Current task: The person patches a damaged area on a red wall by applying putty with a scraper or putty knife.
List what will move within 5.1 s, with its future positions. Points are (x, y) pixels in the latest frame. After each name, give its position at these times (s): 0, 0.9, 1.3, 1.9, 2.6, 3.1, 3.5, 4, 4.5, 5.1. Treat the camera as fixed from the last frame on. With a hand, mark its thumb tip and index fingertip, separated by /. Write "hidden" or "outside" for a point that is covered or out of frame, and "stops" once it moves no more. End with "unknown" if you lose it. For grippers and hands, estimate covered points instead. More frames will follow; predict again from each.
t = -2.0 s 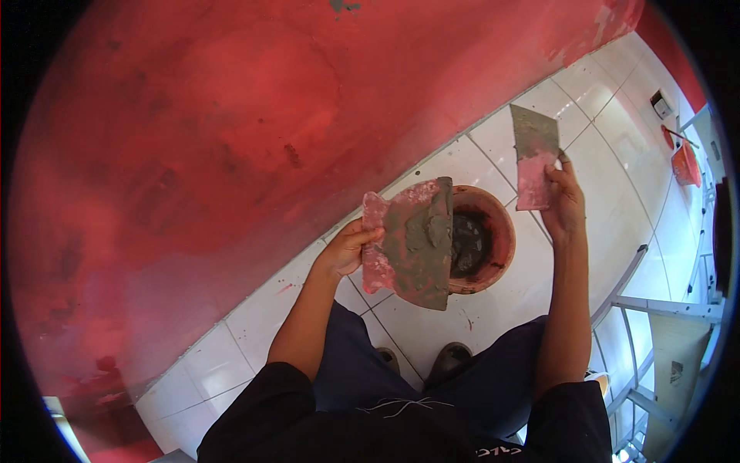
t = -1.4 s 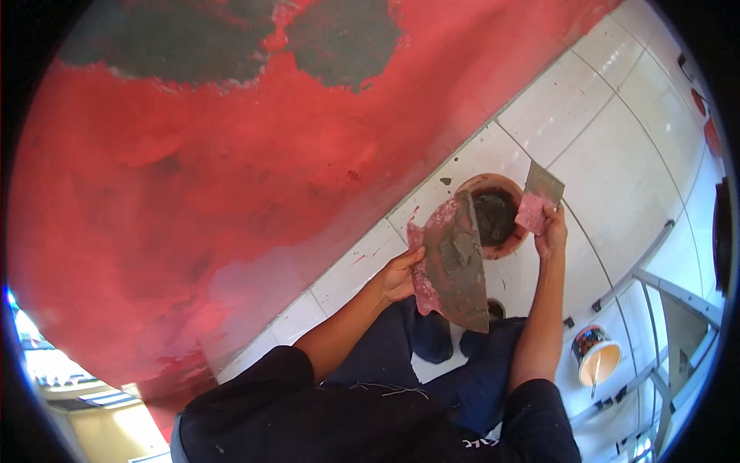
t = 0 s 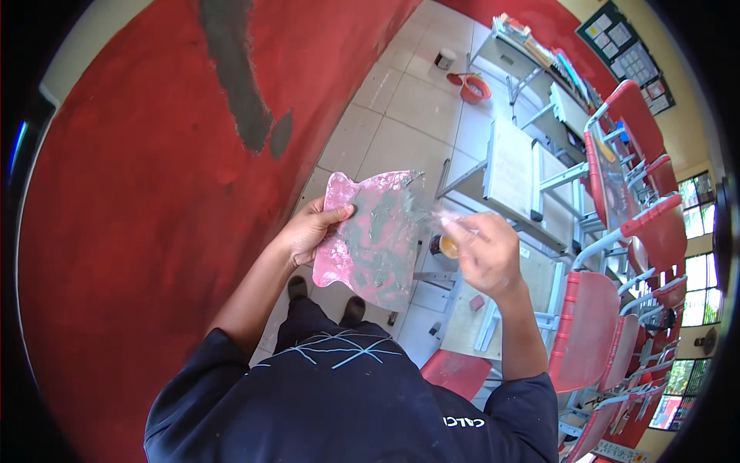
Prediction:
wide pink plastic scraper: (372, 237) (430, 271) (420, 309) (404, 327) (404, 292) (348, 300) (278, 244) (299, 283) (286, 304) (284, 303)
small rectangular pink scraper: (441, 222) (462, 300) (477, 290) (491, 309) (444, 322) (399, 287) (309, 249) (305, 211) (279, 204) (278, 206)
left hand: (350, 207)/(357, 204) (415, 271)/(410, 278) (407, 301)/(403, 302) (383, 294)/(389, 285) (386, 288)/(382, 287) (344, 292)/(345, 287) (271, 240)/(276, 239) (282, 281)/(287, 282) (283, 296)/(290, 298) (281, 296)/(288, 299)
right hand: (463, 242)/(450, 221) (479, 295)/(476, 282) (498, 285)/(494, 269) (488, 338)/(482, 330) (462, 317)/(458, 305) (419, 289)/(416, 271) (322, 250)/(326, 231) (303, 218)/(301, 214) (279, 215)/(281, 206) (280, 215)/(280, 207)

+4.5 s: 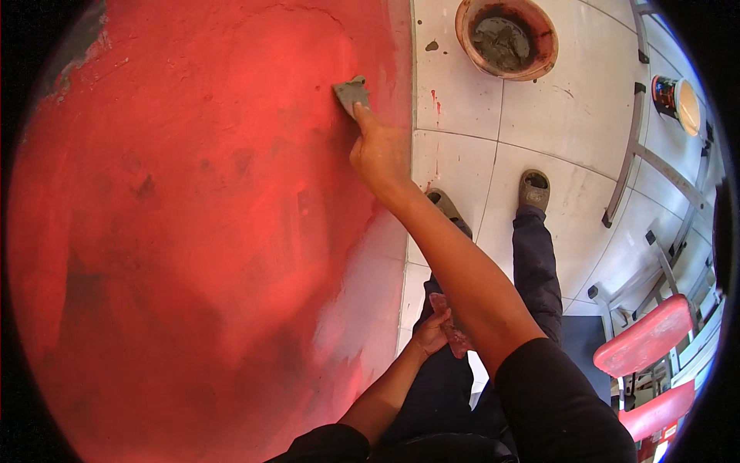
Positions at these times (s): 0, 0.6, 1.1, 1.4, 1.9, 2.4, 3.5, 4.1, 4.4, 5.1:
wide pink plastic scraper: (451, 324) (447, 325) (475, 265) (470, 267) (466, 286) (461, 305) (440, 317) (465, 308) (446, 323) (460, 321)
small rectangular pink scraper: (355, 104) (355, 107) (361, 96) (351, 117) (321, 94) (409, 98) (350, 127) (409, 85) (323, 72) (364, 88)
right hand: (371, 133)/(365, 106) (375, 132)/(365, 107) (366, 129)/(367, 103) (374, 146)/(366, 122) (341, 125)/(332, 105) (430, 107)/(423, 89) (366, 112)/(371, 122) (410, 102)/(404, 89) (334, 111)/(329, 70) (375, 117)/(360, 85)

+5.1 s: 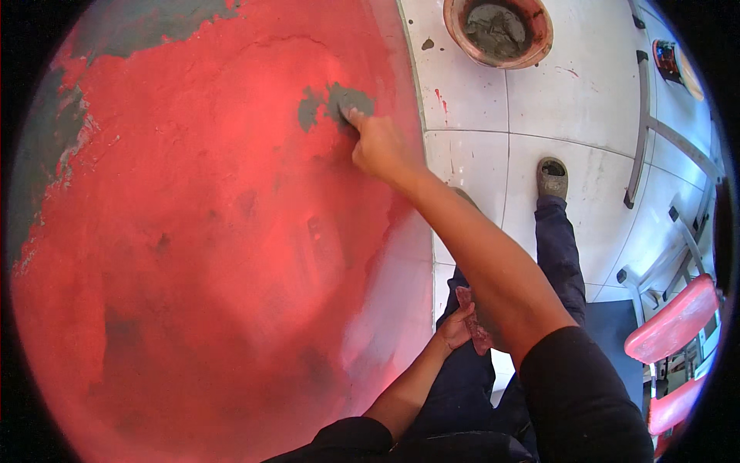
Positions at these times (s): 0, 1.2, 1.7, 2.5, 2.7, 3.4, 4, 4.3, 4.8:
wide pink plastic scraper: (478, 322) (481, 306) (470, 313) (480, 309) (467, 322) (476, 317) (478, 313) (470, 307) (460, 319)
small rectangular pink scraper: (350, 113) (397, 134) (361, 117) (410, 101) (366, 101) (369, 99) (374, 99) (360, 115) (317, 142)
left hand: (467, 305)/(483, 297) (463, 305)/(477, 298) (462, 302)/(477, 291) (460, 306)/(474, 297) (461, 304)/(473, 294) (456, 305)/(473, 296) (460, 300)/(476, 292) (447, 301)/(463, 292) (454, 301)/(469, 292)
right hand: (367, 140)/(346, 111) (407, 125)/(396, 122) (367, 114)/(372, 121) (416, 118)/(417, 104) (378, 123)/(368, 94) (380, 120)/(370, 95) (382, 109)/(366, 95) (370, 118)/(351, 106) (348, 167)/(324, 139)

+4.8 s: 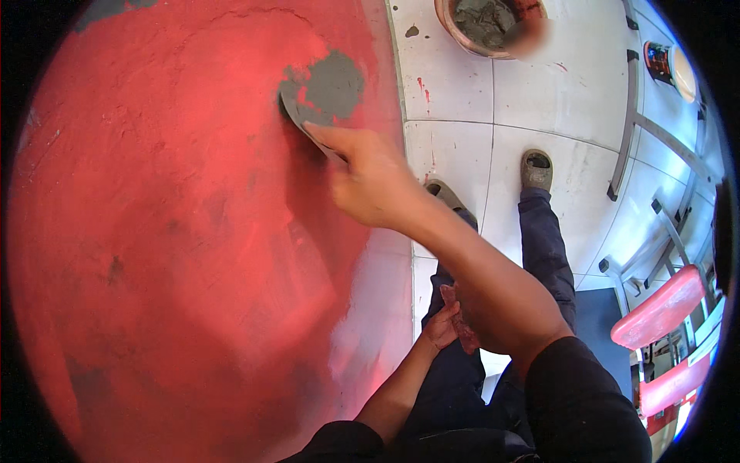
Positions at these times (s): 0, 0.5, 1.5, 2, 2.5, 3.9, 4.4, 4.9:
wide pink plastic scraper: (464, 319) (484, 308) (481, 310) (489, 377) hidden hidden hidden hidden
small rectangular pink scraper: (310, 125) (373, 90) (416, 114) (652, 407) hidden hidden hidden hidden
left hand: (456, 301)/(471, 290) (461, 304)/(475, 294) (459, 304)/(473, 292) (441, 370)/(462, 339) unknown
right hand: (348, 156)/(319, 121) (376, 76)/(363, 79) (455, 127)/(434, 86) unknown

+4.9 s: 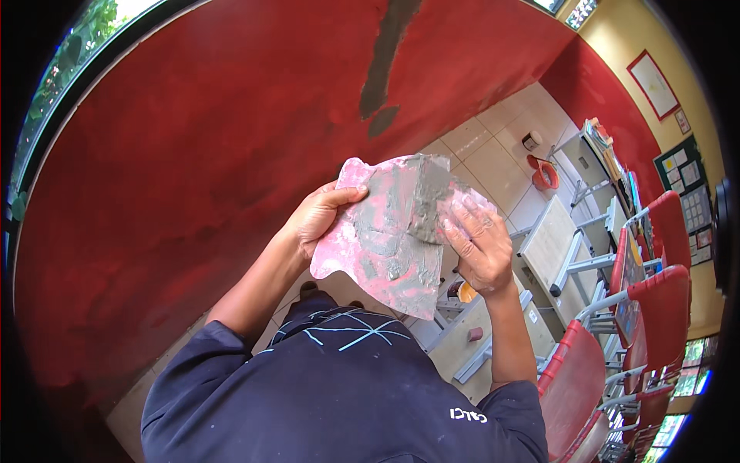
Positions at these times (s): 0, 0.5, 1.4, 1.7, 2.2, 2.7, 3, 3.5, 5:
wide pink plastic scraper: (383, 233) (363, 172) (365, 152) (355, 171) (345, 231) (328, 216) (328, 219) (325, 220) (327, 225)
small rectangular pink scraper: (449, 206) (457, 186) (416, 178) (414, 173) (391, 179) (368, 185) (353, 188) (347, 182) (343, 188)
left hand: (364, 188)/(373, 187) (343, 142)/(349, 141) (351, 150)/(356, 148) (341, 166)/(341, 166) (336, 219)/(336, 219) (322, 208)/(323, 208) (319, 211)/(322, 209) (317, 214)/(320, 212) (320, 219)/(321, 217)
right hand: (464, 241)/(448, 225) (475, 226)/(467, 204) (428, 191)/(435, 170) (420, 183)/(425, 165) (394, 185)/(393, 177) (369, 188)/(372, 182) (351, 194)/(356, 187) (345, 191)/(347, 183) (341, 196)/(345, 186)

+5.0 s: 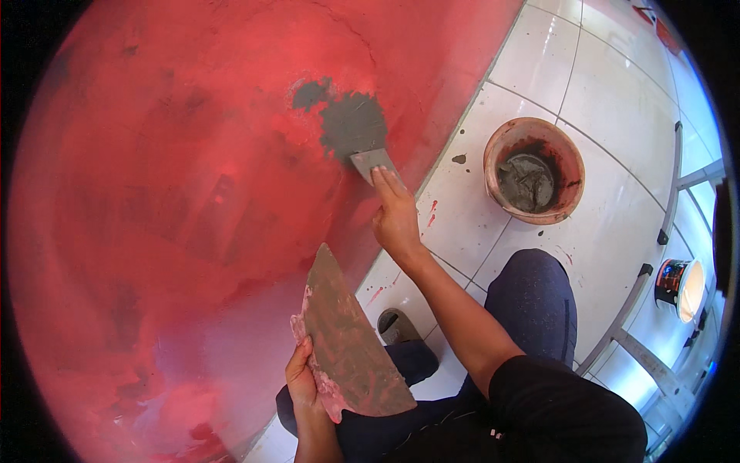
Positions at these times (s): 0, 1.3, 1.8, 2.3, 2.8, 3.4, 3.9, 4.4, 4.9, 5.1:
wide pink plastic scraper: (345, 345) (337, 349) (318, 345) (323, 347) (323, 339) (331, 328) (325, 334) stops
small rectangular pink scraper: (378, 172) (357, 181) (319, 98) (353, 142) (330, 132) (331, 85) (409, 177) (344, 123) (377, 170) (393, 186)
left hand: (304, 339)/(316, 322) (289, 348)/(298, 330) (274, 345)/(285, 330) (279, 346)/(291, 330) (280, 339)/(290, 323) (287, 330)/(297, 314) stops
right hand: (385, 200)/(379, 163) (361, 167)/(350, 160) (353, 144)/(318, 104) (370, 184)/(343, 147) (352, 176)/(325, 139) (352, 128)/(320, 93) (401, 183)/(393, 171) (370, 111)/(336, 91) (382, 200)/(357, 180) (404, 207)/(387, 184)

